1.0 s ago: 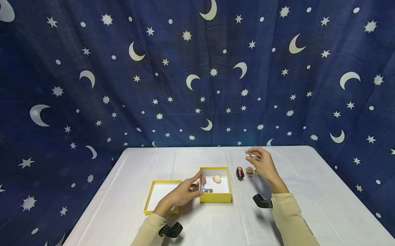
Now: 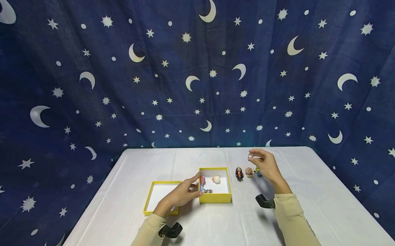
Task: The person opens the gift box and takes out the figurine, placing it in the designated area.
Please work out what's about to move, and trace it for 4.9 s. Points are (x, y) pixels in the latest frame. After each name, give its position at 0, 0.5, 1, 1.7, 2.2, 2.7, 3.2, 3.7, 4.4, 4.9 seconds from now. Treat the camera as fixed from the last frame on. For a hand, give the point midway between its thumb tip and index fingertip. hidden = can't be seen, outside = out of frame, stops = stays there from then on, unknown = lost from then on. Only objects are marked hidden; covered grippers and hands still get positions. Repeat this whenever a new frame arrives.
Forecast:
small white and grey cat figurine: (250, 158) (256, 159) (263, 161) (268, 161) (270, 164) (270, 167) (268, 172) stops
right hand: (251, 155) (257, 155) (264, 158) (269, 158) (272, 161) (272, 166) (270, 169) (270, 170) (272, 167) (266, 159)

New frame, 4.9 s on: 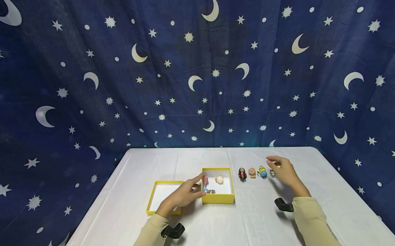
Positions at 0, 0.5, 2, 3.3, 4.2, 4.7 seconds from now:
right hand: (270, 160) (256, 161) (228, 174) (220, 181) stops

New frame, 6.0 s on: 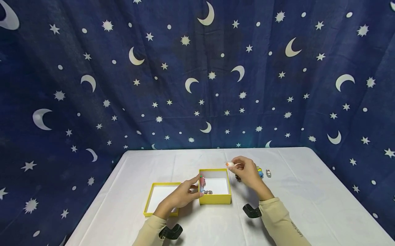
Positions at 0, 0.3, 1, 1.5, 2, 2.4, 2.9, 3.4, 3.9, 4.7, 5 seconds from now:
round white and orange figurine: (230, 165) (234, 163) (242, 158) (245, 162) (246, 167) (244, 172) (242, 177) (242, 183) (241, 187) stops
right hand: (232, 166) (236, 165) (242, 156) (245, 160) (246, 166) (244, 170) (243, 177) (243, 183) (241, 187) stops

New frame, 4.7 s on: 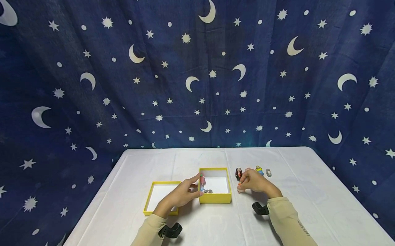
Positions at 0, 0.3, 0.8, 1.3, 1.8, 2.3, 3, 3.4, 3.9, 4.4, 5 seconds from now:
right hand: (241, 188) (243, 188) (243, 188) (245, 184) (242, 175) (234, 172) (221, 178) (212, 181) (210, 190) (211, 192) (212, 193)

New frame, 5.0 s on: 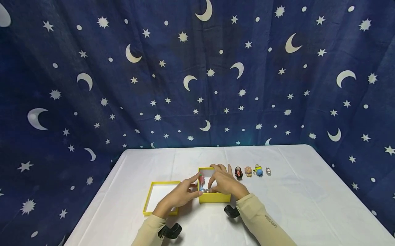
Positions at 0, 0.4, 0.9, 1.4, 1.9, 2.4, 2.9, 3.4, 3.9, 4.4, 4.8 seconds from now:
small grey animal figurine: (207, 191) (207, 191) (208, 191) (208, 190) (210, 179) (215, 164) (223, 158) (229, 156) (236, 154) (238, 154) (241, 158)
right hand: (211, 193) (212, 194) (212, 195) (212, 193) (215, 182) (219, 168) (224, 158) (230, 157) (237, 153) (240, 154) (242, 158)

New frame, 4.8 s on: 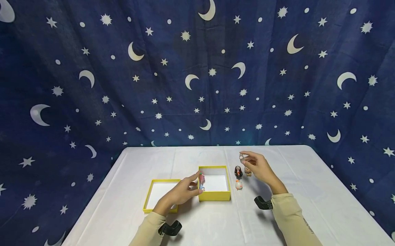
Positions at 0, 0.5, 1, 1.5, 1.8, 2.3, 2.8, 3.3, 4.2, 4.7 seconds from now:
small grey animal figurine: (241, 158) (244, 162) (249, 166) (250, 171) (251, 173) (252, 175) (250, 177) (249, 181) stops
right hand: (242, 157) (246, 163) (250, 167) (251, 172) (252, 174) (253, 177) (252, 181) (252, 183) stops

